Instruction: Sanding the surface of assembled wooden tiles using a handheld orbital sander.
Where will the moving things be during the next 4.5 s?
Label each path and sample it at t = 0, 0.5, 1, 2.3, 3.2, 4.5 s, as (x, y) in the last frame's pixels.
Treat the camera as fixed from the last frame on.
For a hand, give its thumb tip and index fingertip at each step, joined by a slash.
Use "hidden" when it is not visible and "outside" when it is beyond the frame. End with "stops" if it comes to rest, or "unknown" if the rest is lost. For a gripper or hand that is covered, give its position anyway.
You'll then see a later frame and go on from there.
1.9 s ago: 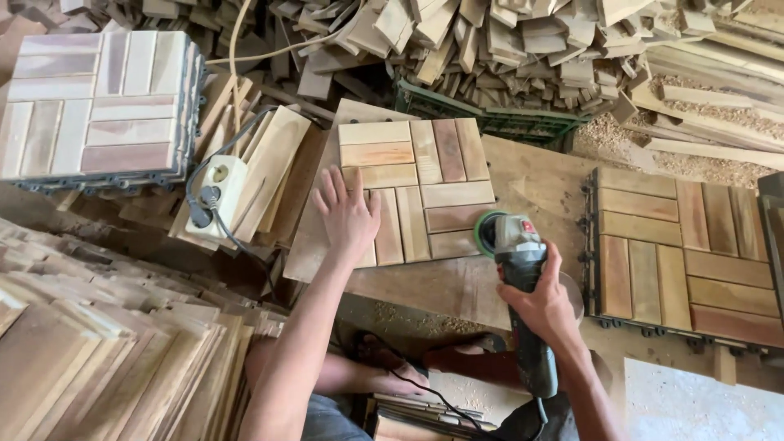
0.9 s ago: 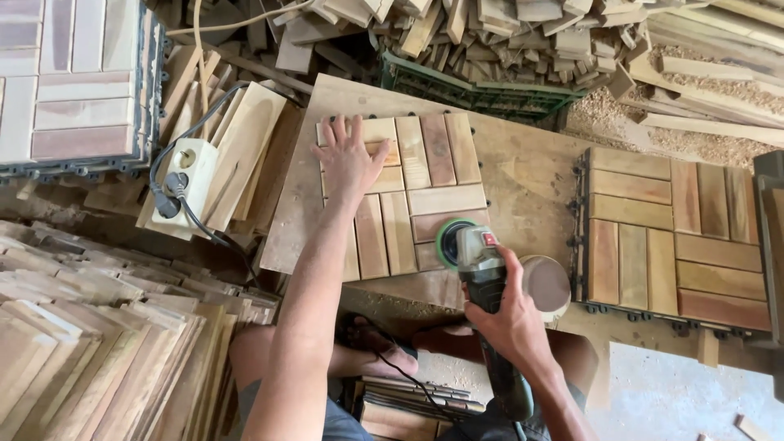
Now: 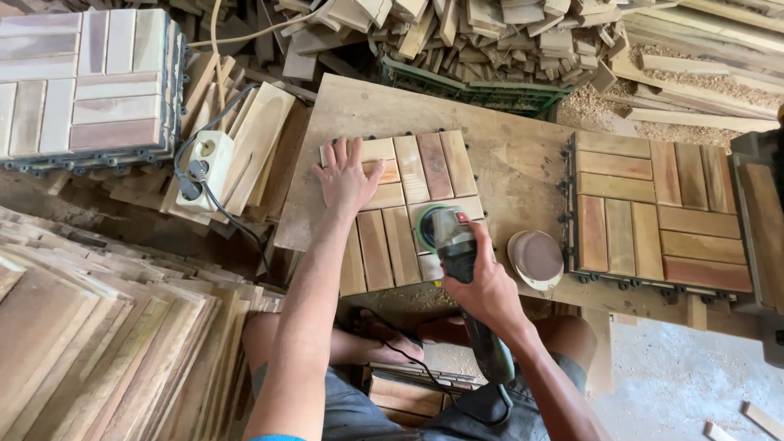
left hand: (381, 165)/(359, 145) (375, 160)/(362, 143) (380, 154)/(372, 136) (409, 221)/(384, 193) (373, 155)/(360, 131) (381, 133)/(368, 112)
right hand: (444, 278)/(468, 223) (473, 255)/(507, 208) (460, 250)/(490, 203) (470, 253)/(496, 203) (452, 246)/(474, 194) (478, 242)/(504, 196)

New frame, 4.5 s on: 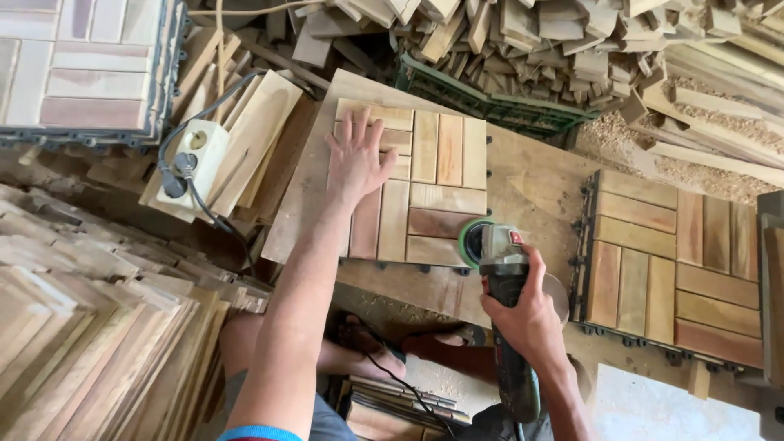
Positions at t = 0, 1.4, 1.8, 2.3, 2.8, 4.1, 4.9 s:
left hand: (393, 149)/(382, 124) (395, 267)/(386, 229) (398, 249)/(394, 213) (392, 223)/(376, 191) (385, 214)/(376, 186) (378, 208)/(353, 181) (382, 205)/(353, 179)
right hand: (488, 297)/(522, 247) (484, 327)/(527, 277) (447, 316)/(485, 263) (490, 310)/(532, 263) (438, 303)/(474, 252) (483, 285)/(523, 238) (442, 283)/(475, 229)

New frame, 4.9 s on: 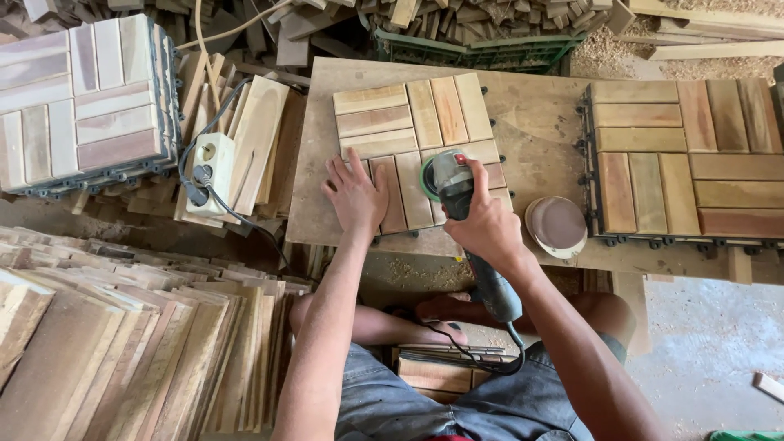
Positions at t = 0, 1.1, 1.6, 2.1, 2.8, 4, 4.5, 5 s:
right hand: (448, 220)/(468, 162) (503, 207)/(533, 155) (463, 200)/(487, 148) (458, 190)/(478, 133) (479, 187)/(510, 141) (491, 185)/(519, 135) (449, 194)/(473, 141) (462, 189)/(485, 131)

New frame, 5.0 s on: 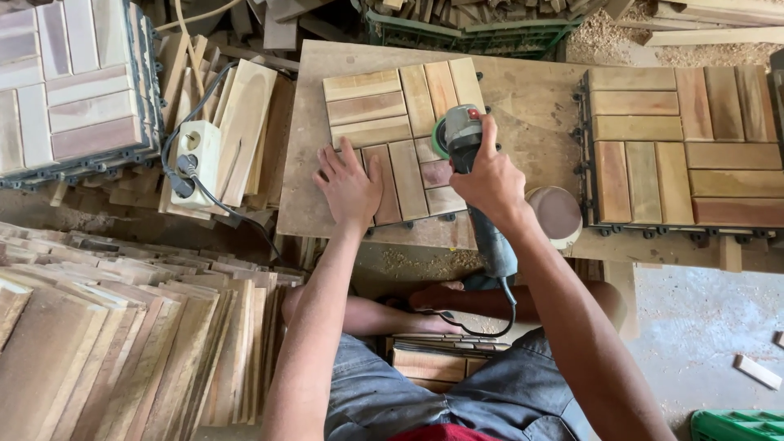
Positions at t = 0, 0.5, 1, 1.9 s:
right hand: (459, 177)/(483, 117) (496, 173)/(529, 122) (461, 193)/(488, 137) (496, 180)/(526, 132)

